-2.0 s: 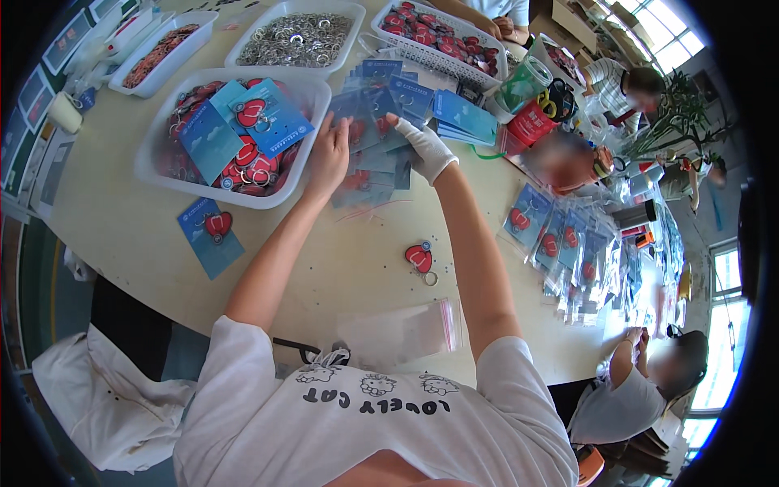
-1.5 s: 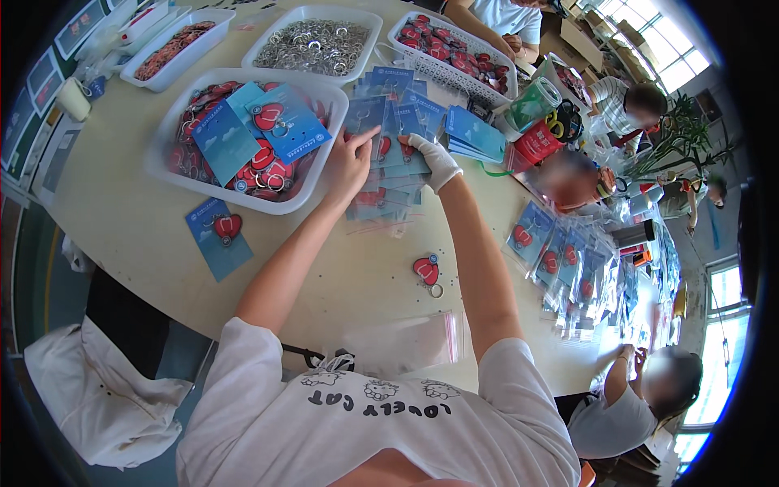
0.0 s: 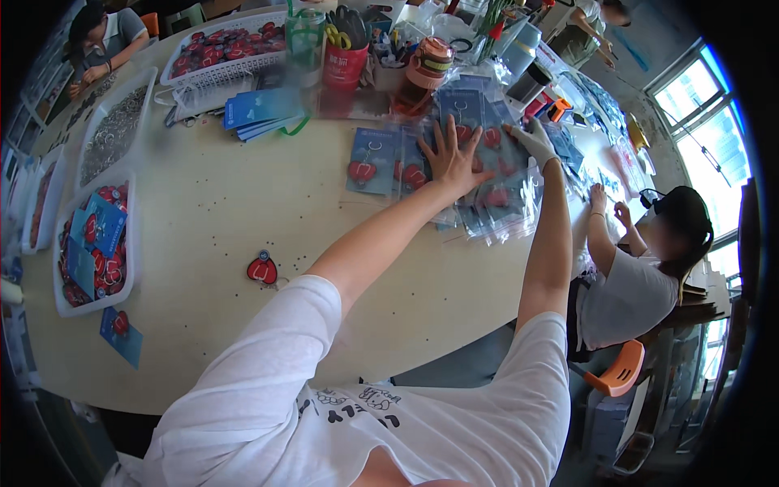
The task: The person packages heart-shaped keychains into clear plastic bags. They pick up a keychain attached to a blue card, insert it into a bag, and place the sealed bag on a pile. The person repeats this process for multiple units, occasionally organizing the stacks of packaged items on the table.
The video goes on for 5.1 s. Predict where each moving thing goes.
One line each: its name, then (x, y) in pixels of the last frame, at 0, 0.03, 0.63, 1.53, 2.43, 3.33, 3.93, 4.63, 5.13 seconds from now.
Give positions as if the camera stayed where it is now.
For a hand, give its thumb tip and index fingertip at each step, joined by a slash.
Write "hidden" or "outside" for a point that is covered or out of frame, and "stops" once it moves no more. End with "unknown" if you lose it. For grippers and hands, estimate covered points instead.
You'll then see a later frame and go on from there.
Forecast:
stack of bagged keychains: (487, 158) (487, 161) (461, 154) (475, 157) (472, 169) (472, 169) hidden hidden hidden
bunch of empty clear plastic bags: (302, 344) (302, 344) (302, 344) (302, 344) (317, 350) (251, 167) (212, 112) (228, 78) (198, 98)
left hand: (486, 179)/(476, 129) (490, 177)/(478, 127) (421, 224)/(409, 158) (279, 258)/(281, 226) (290, 376)/(273, 352) (233, 181)/(247, 135) (220, 114)/(211, 91) (237, 70)/(237, 73) (206, 114)/(198, 109)
right hand: (505, 127)/(516, 120) (508, 126)/(524, 115) (443, 157)/(443, 131) (468, 150)/(460, 130) (452, 246)/(456, 215) (303, 157)/(308, 118) (235, 90)/(241, 90) (283, 68)/(275, 64) (250, 65)/(251, 58)

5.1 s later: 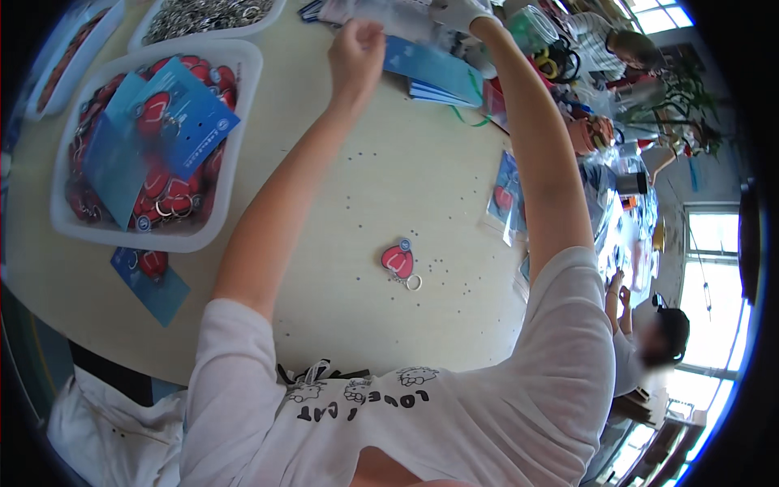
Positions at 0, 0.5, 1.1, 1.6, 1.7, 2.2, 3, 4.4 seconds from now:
bunch of empty clear plastic bags: (396, 17) (377, 18) stops
loose red heart keychain: (398, 261) (398, 261) (398, 261) (398, 261) (398, 261) (362, 236) (273, 152) (273, 152)
stack of blue cards: (432, 73) (441, 74) (450, 79) (460, 87) stops
handful of bagged keychains: hidden hidden hidden hidden hidden hidden (592, 228) (585, 318)
left hand: (397, 41)/(385, 27) (439, 92)/(448, 72) (423, 85)/(397, 31) (429, 179)/(424, 125) (403, 265)/(424, 219) (366, 236)/(373, 212) (515, 315)/(563, 282) (541, 271)/(569, 224)
right hand: (446, 17)/(446, 10) (498, 216)/(504, 192) (519, 217)/(527, 194) (494, 166)/(496, 146) (478, 187)/(474, 164) (502, 304)/(529, 285) (574, 218)/(596, 213) (580, 325)/(602, 312)

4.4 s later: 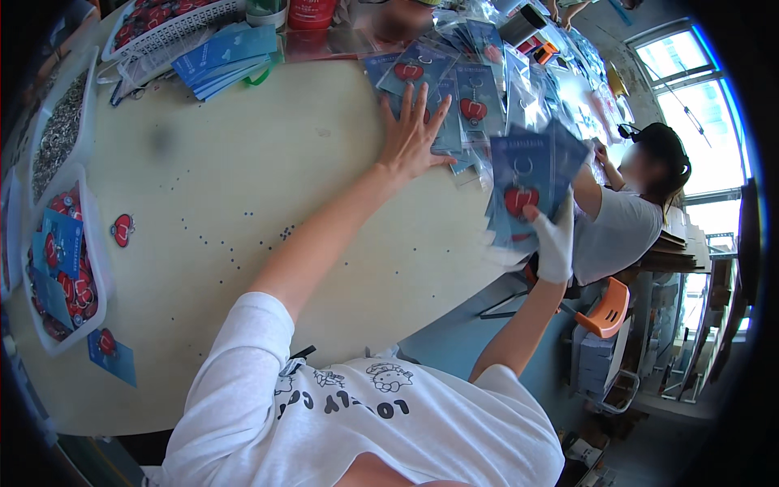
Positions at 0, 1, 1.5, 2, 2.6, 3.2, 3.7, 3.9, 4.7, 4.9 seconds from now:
handful of bagged keychains: (531, 189) (506, 201) (529, 106) (525, 101) hidden hidden hidden hidden hidden hidden
tiny blue paper scraps: (280, 235) (280, 235) (280, 235) (280, 235) (280, 235) (280, 235) (280, 235) (280, 235) (250, 253) (243, 262)
left hand: (455, 165)/(449, 97) (460, 155)/(441, 80) (454, 154)/(450, 87) (455, 145)/(447, 78) (437, 166)/(444, 91) (190, 286)/(169, 249) (152, 221)/(126, 202) (135, 225)/(118, 203) (300, 404)/(317, 385) (303, 379)/(336, 382)
right hand: (525, 200)/(550, 170) (500, 191)/(540, 189) (518, 87)/(537, 77) (515, 146)/(548, 132) (396, 236)/(413, 204) (213, 144)/(202, 117) (178, 122)/(171, 108) (165, 193)/(150, 188) (244, 256)/(236, 230) (200, 282)/(208, 279)

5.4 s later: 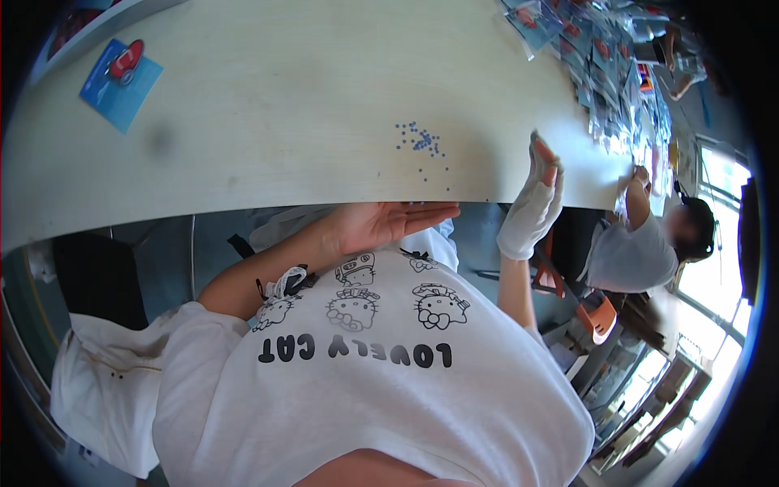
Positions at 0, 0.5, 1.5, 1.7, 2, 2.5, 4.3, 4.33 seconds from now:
tiny blue paper scraps: (424, 142) (417, 150) (384, 215) (381, 208) (346, 233) hidden hidden hidden
left hand: (408, 162)/(445, 185) (420, 168)/(454, 191) (402, 177)/(430, 189) (408, 181)/(435, 193) (368, 197)/(378, 221) unknown
right hand: (550, 167)/(531, 139) (419, 126)/(386, 139) (386, 213)/(373, 214) (498, 165)/(442, 165) (530, 84)/(490, 83) (529, 76)/(504, 75) (524, 91)/(504, 86) (524, 91)/(504, 86)

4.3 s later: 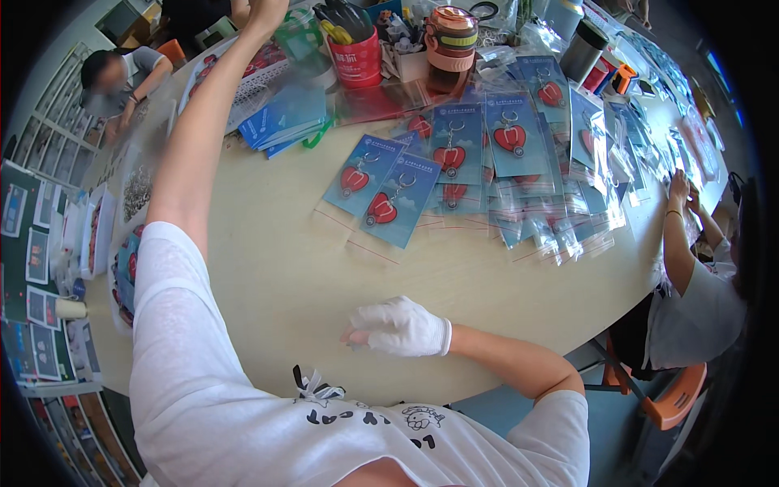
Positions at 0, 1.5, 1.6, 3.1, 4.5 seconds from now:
blue card with heart keychain: (172, 344) (172, 344) (172, 344) (172, 344) (97, 348)
left hand: outside outside outside (178, 347)/(155, 342) (89, 337)/(78, 329)
right hand: (361, 339)/(352, 336) (290, 13)/outside (293, 17)/(287, 3) (214, 243)/(204, 225) (111, 332)/(115, 316)

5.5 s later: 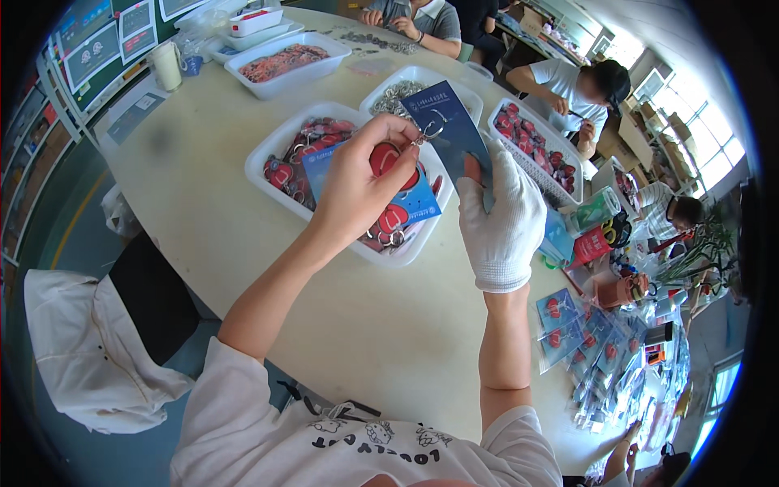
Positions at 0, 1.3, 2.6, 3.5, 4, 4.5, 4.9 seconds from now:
blue card with heart keychain: (448, 131) (507, 12) (533, 2) (483, 115) (483, 164) (505, 164) (550, 151)
left hand: (415, 153)/(414, 140) (443, 20)/(439, 9) (426, 19)/(451, 7) (435, 65)/(435, 53) (445, 113)/(436, 103) (461, 131)/(456, 105) (474, 137)/(462, 122)
right hand: (466, 173)/(483, 148) (520, 77)/(528, 45) (537, 66)/(546, 39) (487, 128)/(487, 95) (474, 178)/(492, 122) (486, 165)/(504, 148) (473, 170)/(504, 146)

